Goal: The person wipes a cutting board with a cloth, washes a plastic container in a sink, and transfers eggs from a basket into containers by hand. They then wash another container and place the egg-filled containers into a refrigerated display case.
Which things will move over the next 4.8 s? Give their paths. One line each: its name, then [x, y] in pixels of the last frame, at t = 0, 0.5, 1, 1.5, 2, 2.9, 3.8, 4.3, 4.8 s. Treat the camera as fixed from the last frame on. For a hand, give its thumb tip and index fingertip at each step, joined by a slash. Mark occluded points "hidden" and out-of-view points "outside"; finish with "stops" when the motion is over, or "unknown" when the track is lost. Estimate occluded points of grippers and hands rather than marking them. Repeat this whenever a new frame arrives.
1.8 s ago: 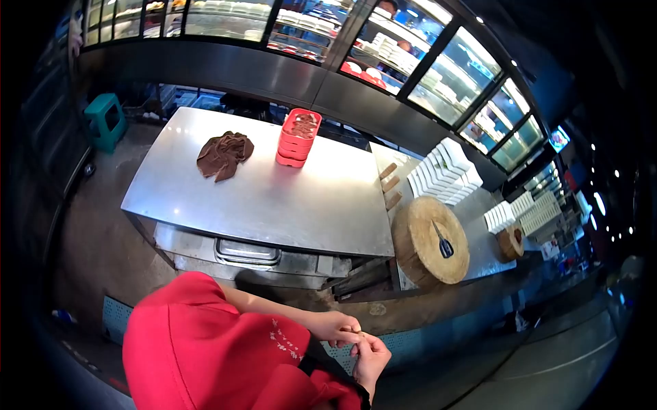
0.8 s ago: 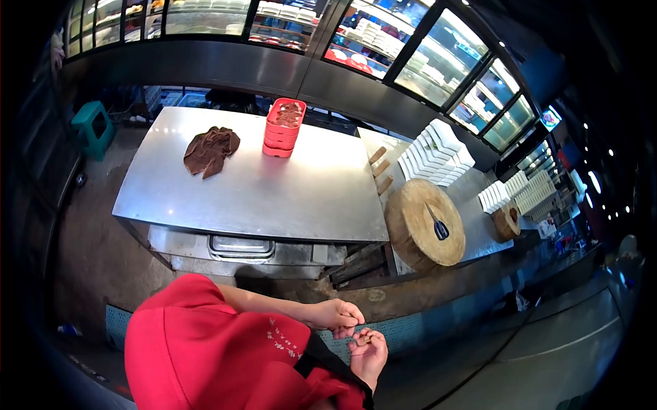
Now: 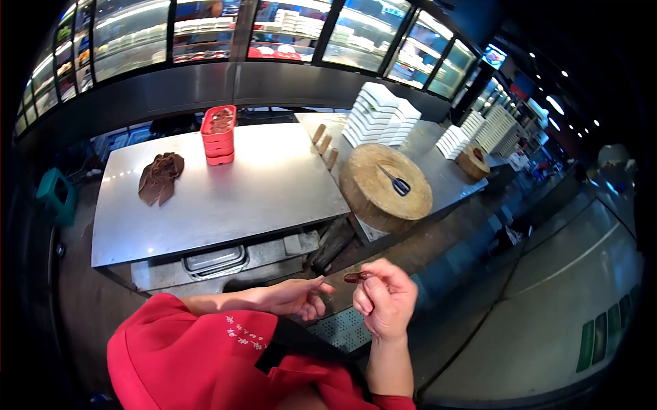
peanut in its shell: [357, 277] [367, 378] outside outside hidden hidden hidden hidden hidden
peanut in its shell: hidden hidden hidden hidden outside hidden [396, 246] [402, 223] [415, 218]
left hand: [319, 278]/[335, 294] [320, 281]/[329, 300] [356, 313]/[358, 331] [378, 359]/[370, 367] [371, 357]/[367, 362] [387, 357]/[379, 360] [395, 249]/[393, 252] [404, 224]/[402, 229] [417, 221]/[418, 226]
right hand: [371, 277]/[363, 272] outside outside outside outside outside [401, 243]/[399, 245] [405, 221]/[403, 222] [417, 217]/[416, 218]

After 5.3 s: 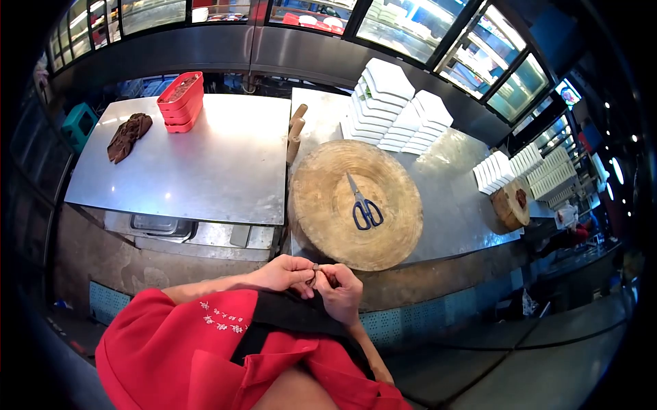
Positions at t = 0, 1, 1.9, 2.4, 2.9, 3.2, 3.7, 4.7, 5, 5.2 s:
reddish-brown cloth: [520, 198] [520, 198] [520, 198] [520, 198] [520, 198] [520, 198] [520, 198] [518, 195] [509, 186] [499, 181]
peanut in its shell: [315, 269] hidden [317, 271] [397, 311] [442, 343] [475, 318] [494, 322] [533, 280] [527, 283] [530, 289]
left hand: [312, 271]/[317, 280] [270, 258]/[276, 257] [311, 277]/[314, 284] [395, 312]/[387, 318] [527, 272]/[531, 300] [570, 272]/[568, 307] [541, 275]/[534, 286] [525, 204]/[523, 192] [516, 193]/[516, 184] [504, 187]/[507, 179]
right hand: [320, 272]/[320, 272] [310, 229]/[301, 235] [412, 263]/[380, 259] [407, 310]/[400, 311] [450, 334]/[445, 338] [480, 312]/[477, 313] [498, 319]/[496, 320] [534, 278]/[533, 277] [527, 281]/[527, 281] [532, 287]/[532, 287]

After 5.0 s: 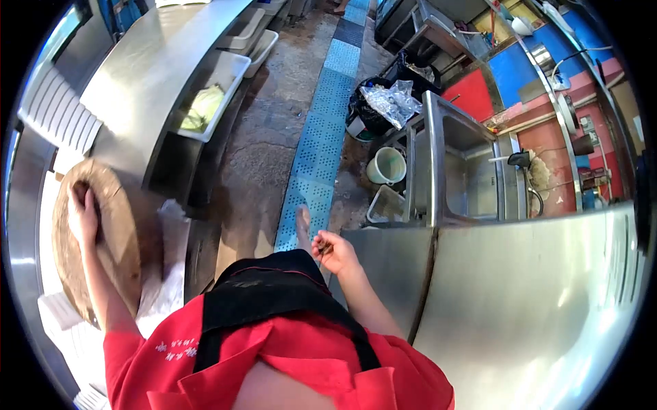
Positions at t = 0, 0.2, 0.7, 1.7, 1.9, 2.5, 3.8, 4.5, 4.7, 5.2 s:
reddish-brown cloth: [80, 193] [76, 217] [73, 247] [147, 203] [137, 259] [136, 309] [110, 136] [121, 158] [83, 250] [168, 358]
peanut in its shell: [324, 247] [360, 167] hidden hidden hidden hidden hidden hidden hidden hidden
left hand: [86, 192]/[71, 184] [81, 222]/[66, 216] [86, 240]/[70, 239] [136, 214]/[147, 207] [135, 275]/[140, 227] [124, 292]/[137, 269] [118, 251]/[100, 260] [135, 284]/[120, 285] [166, 353]/[153, 351] outside
right hand: [324, 232]/[321, 235] [362, 154]/[360, 157] [390, 87]/[386, 91] [184, 183]/[177, 188] [172, 286]/[130, 251] [122, 292]/[132, 312] [119, 121]/[119, 116] [104, 145]/[105, 156] [49, 215]/[62, 230] [176, 370]/[150, 364]

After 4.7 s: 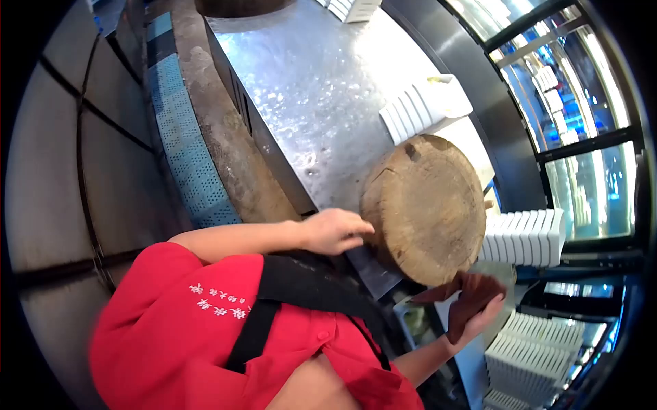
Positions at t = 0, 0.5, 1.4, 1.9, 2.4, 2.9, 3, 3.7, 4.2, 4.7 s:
reddish-brown cloth: [468, 297] [337, 189] [240, 68] [405, 96] [309, 90] [259, 39] [262, 32] [257, 38] [264, 47] [266, 58]
left hand: [358, 243]/[370, 233] [231, 140]/[235, 135] outside outside outside [237, 1]/outside [244, 27]/[252, 22] outside outside outside/[253, 3]
right hand: [502, 299]/[488, 284] [308, 162]/[336, 147] [234, 46]/[231, 37] [399, 56]/[413, 58] [284, 42]/[299, 38] outside outside outside outside outside/[262, 4]

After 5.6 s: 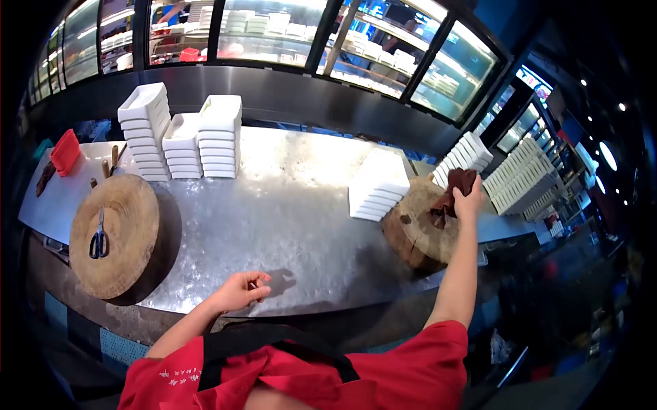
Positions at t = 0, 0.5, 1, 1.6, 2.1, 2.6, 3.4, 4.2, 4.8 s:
reddish-brown cloth: [454, 193] [434, 215] [434, 215] [434, 215] hidden hidden hidden hidden hidden
left hand: [267, 290]/[270, 282] [185, 334]/[184, 321] [160, 369]/[160, 365] [134, 376]/[138, 375] [92, 357]/[97, 359] [72, 348]/[75, 352] unknown
right hand: [454, 186]/[469, 173] [259, 288]/[248, 274] [150, 362]/[158, 364] [111, 368]/[113, 366] [60, 330]/[65, 335] [46, 304]/[47, 309] unknown

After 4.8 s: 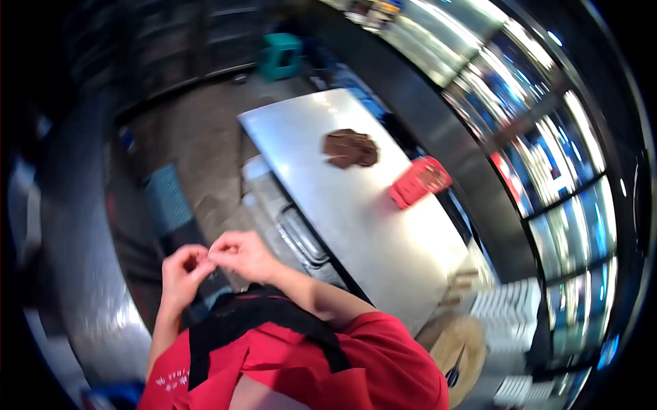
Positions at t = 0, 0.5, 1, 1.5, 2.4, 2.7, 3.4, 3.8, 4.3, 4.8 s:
peanut in its shell: [208, 254] [260, 202] [186, 133] hidden hidden [115, 28] hidden hidden hidden hidden
left hand: [212, 264]/[208, 256] [261, 208]/[259, 222] [183, 134]/[190, 149] [112, 49]/[126, 50] [129, 7]/[131, 10] [112, 33]/[113, 35] [92, 98]/[88, 104] [64, 162]/[60, 171] [35, 285]/[37, 297] unknown
right hand: [213, 254]/[213, 254] [267, 201]/[263, 205] [194, 129]/[190, 132] [129, 35]/[130, 42] [138, 6]/[138, 5] [115, 29]/[114, 27] [98, 72]/[97, 68] [77, 112]/[75, 116] [51, 188]/[50, 195] unknown

